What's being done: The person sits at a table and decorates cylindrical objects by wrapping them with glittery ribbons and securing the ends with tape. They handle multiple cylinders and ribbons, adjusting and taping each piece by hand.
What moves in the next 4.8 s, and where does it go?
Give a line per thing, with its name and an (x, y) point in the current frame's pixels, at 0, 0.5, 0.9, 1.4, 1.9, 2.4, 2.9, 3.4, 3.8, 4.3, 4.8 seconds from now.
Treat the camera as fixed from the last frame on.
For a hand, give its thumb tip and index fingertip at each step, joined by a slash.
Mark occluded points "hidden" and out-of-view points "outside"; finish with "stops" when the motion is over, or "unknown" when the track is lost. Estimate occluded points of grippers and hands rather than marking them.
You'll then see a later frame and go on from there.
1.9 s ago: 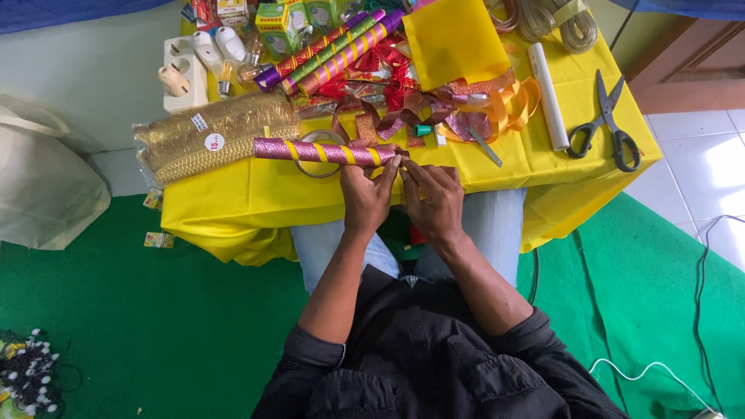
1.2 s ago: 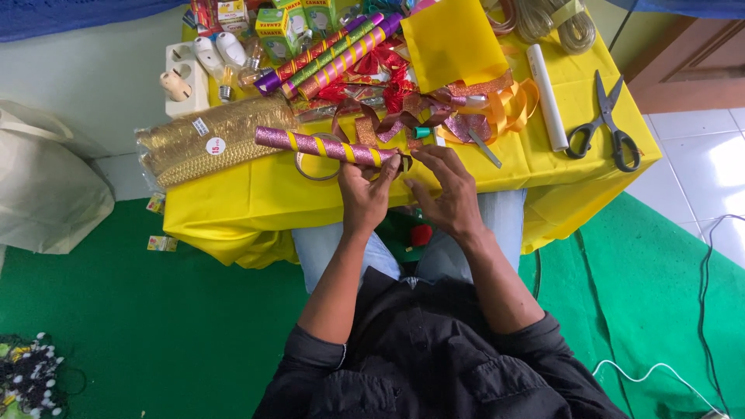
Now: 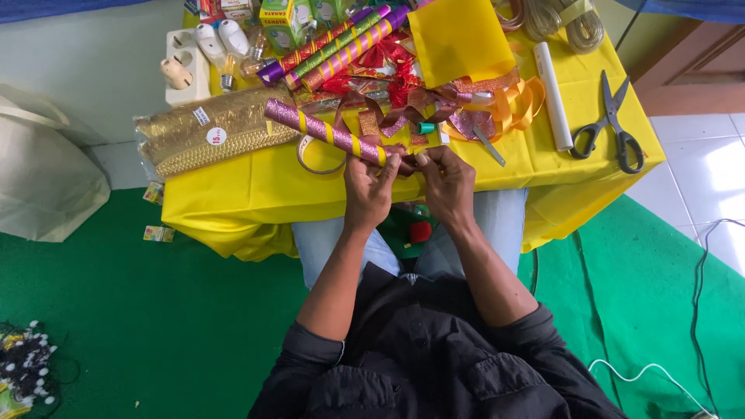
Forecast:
pink glitter tube with yellow spiral: (335, 136) (340, 131) (338, 130) (344, 121) (345, 120) (341, 125) (345, 124) (346, 128) stops
left hand: (401, 161)/(382, 140) (404, 156)/(375, 138) (404, 152)/(367, 130) (404, 154)/(372, 124) (407, 155)/(375, 132) (405, 154)/(369, 130) (397, 152)/(373, 127) (403, 155)/(379, 127) (394, 156)/(377, 133) (384, 152)/(379, 134) (389, 156)/(381, 135)
right hand: (421, 154)/(416, 158) (423, 156)/(417, 159) (406, 176)/(410, 159) (408, 171)/(412, 155) stops

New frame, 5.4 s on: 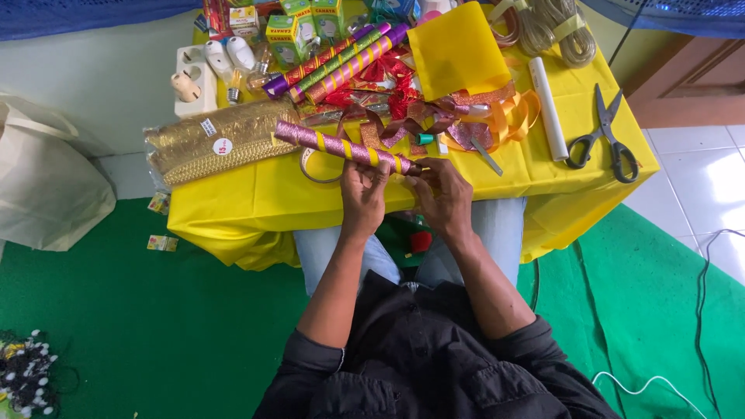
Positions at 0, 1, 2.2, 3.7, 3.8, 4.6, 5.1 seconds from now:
pink glitter tube with yellow spiral: (347, 150) (344, 130) (324, 98) (347, 135) stops
left hand: (386, 166)/(371, 148) (382, 151)/(358, 136) (333, 94)/(326, 95) (359, 125)/(351, 122) stops
right hand: (412, 178)/(418, 160) (422, 173)/(414, 160) (421, 171)/(410, 165) (408, 181)/(406, 171) (408, 180)/(407, 170) (409, 185)/(403, 175) (404, 185)/(399, 175)

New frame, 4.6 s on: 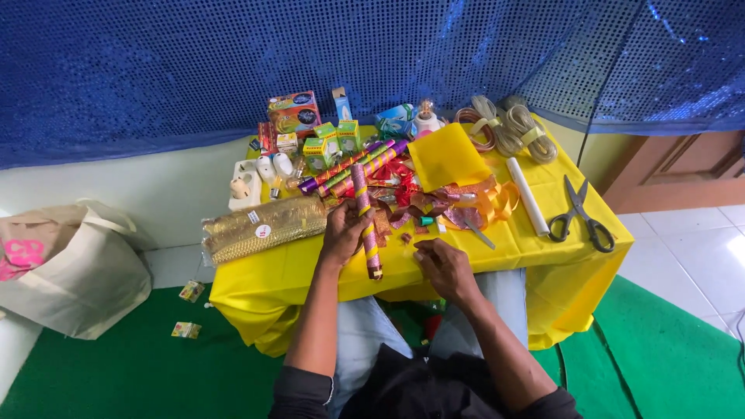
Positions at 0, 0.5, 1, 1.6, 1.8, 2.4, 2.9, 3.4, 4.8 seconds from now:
pink glitter tube with yellow spiral: (365, 221) (365, 221) (342, 167) (360, 141) (360, 154) (362, 138) (360, 152) (348, 142) (319, 130)
left hand: (376, 212)/(368, 210) (374, 210)/(367, 209) (348, 159)/(346, 161) (364, 132)/(364, 136) (364, 143)/(367, 148) (371, 135)/(364, 133) (365, 147)/(357, 146) (351, 139)/(343, 134) (322, 131)/(318, 129)
right hand: (417, 256)/(412, 247) (413, 255)/(407, 247) (427, 180)/(419, 172) (421, 155)/(412, 142) (409, 153)/(402, 141) (387, 155)/(381, 149) (388, 162)/(381, 160) (389, 153)/(384, 154) (376, 163)/(370, 164)

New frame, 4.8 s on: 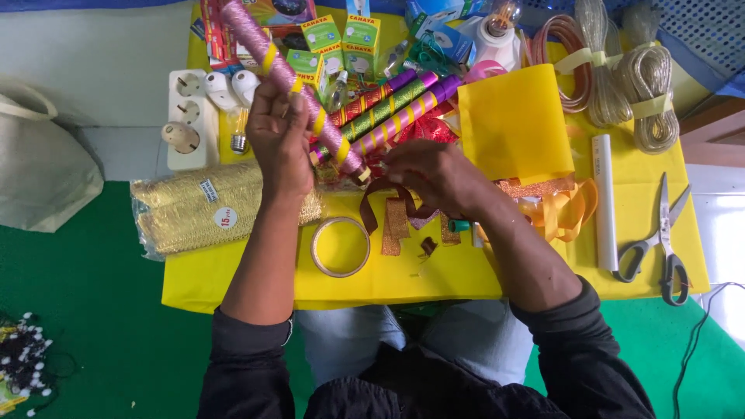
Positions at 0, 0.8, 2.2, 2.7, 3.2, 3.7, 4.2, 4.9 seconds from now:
pink glitter tube with yellow spiral: (296, 91) (312, 103) (317, 104) (311, 102) (318, 104) (320, 106) (323, 107) (343, 117)
yellow fabric square: (514, 125) (514, 125) (557, 100) (617, 93) (594, 115) (593, 129) stops
pink satin ribbon: (484, 71) (484, 71) (484, 71) (484, 71) (484, 71) (490, 86) (495, 68) (516, 97)
left hand: (300, 98)/(293, 84) (310, 101)/(317, 94) (317, 102)/(323, 97) (311, 99)/(317, 90) (320, 105)/(322, 102) (322, 107)/(324, 97) (325, 108)/(330, 99) (341, 112)/(352, 109)
right hand: (392, 172)/(381, 167) (436, 123)/(428, 110) (577, 76)/(613, 53) (645, 70)/(680, 55) (534, 83)/(555, 61) (492, 113)/(488, 87) (524, 93)/(511, 63) (522, 98)/(511, 98)

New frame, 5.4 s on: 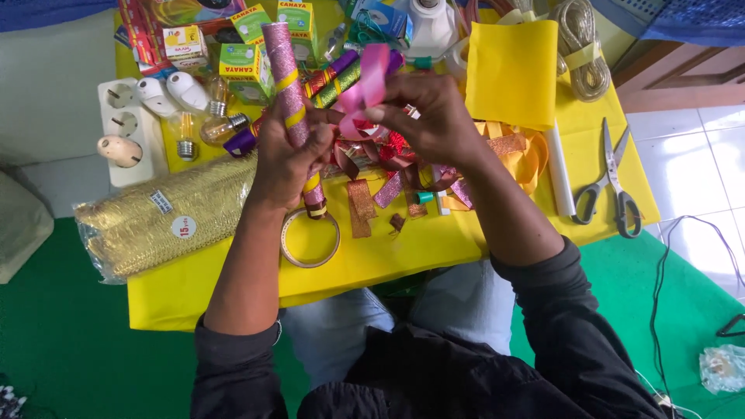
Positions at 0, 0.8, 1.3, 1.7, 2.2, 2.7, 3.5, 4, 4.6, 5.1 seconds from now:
pink glitter tube with yellow spiral: (296, 119) (255, 110) (253, 110) (255, 108) (256, 111) (266, 115) (264, 116) (254, 112) (302, 129) (272, 119)
pink satin ribbon: (365, 88) (295, 76) (291, 75) (294, 74) (294, 74) (310, 80) (319, 93) (302, 83) (352, 126) (352, 126)
dark brown ribbon: (393, 166) (393, 166) (413, 156) (422, 131) (395, 152) (380, 155) (380, 153) (375, 105) (444, 30) (302, 96)
orange satin ribbon: (524, 157) (511, 170) (503, 179) (501, 162) (516, 147) stops
pink glitter ribbon: (458, 186) (458, 186) (460, 166) (458, 161) (419, 150) stops
left hand: (328, 129)/(312, 114) (297, 114)/(277, 98) (296, 113)/(278, 104) (301, 114)/(279, 106) (301, 115)/(279, 107) (310, 118)/(292, 114) (307, 116)/(289, 110) (297, 111)/(281, 108) (344, 135)/(330, 127) (319, 124)/(289, 74)
right hand: (364, 112)/(362, 111) (453, 173)/(456, 131) (488, 101)/(485, 96) (511, 69)/(510, 70) (459, 111)/(463, 98) (408, 167)/(407, 158) (414, 149)/(412, 139) (423, 77)/(422, 79) outside (309, 93)/(308, 96)

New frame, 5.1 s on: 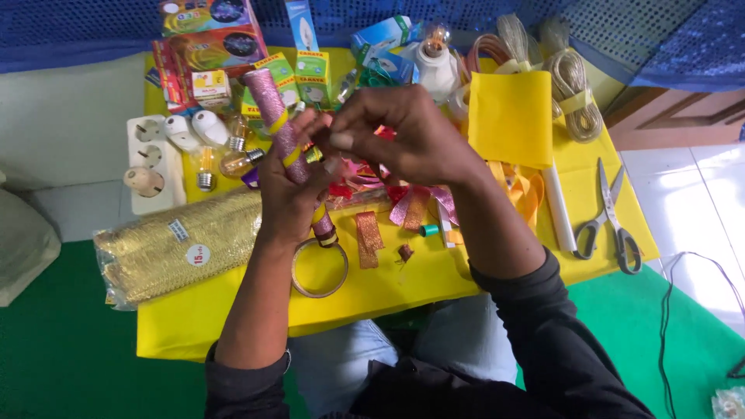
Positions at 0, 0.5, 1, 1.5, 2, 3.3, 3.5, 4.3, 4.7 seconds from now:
pink glitter tube with yellow spiral: (294, 157) (295, 161) (295, 160) (297, 161) (301, 164) (262, 157) (268, 157) (277, 157) (286, 154)
dark brown ribbon: (326, 140) (354, 120) (393, 95) (438, 82) (340, 89) (311, 123) (321, 125) (303, 137) (311, 139)
left hand: (338, 162)/(311, 117) (329, 160)/(319, 135) (316, 154)/(313, 144) (331, 163)/(323, 141) (345, 174)/(334, 151) (290, 143)/(284, 139) (298, 145)/(290, 140) (305, 150)/(304, 140) (263, 139)/(300, 121)
right hand: (334, 139)/(333, 141) (394, 94)/(386, 88) (466, 38)/(467, 41) (459, 34)/(454, 32) (365, 103)/(352, 52) (370, 138)/(358, 134) (364, 141)/(354, 135) (342, 153)/(328, 145) (343, 139)/(330, 137)

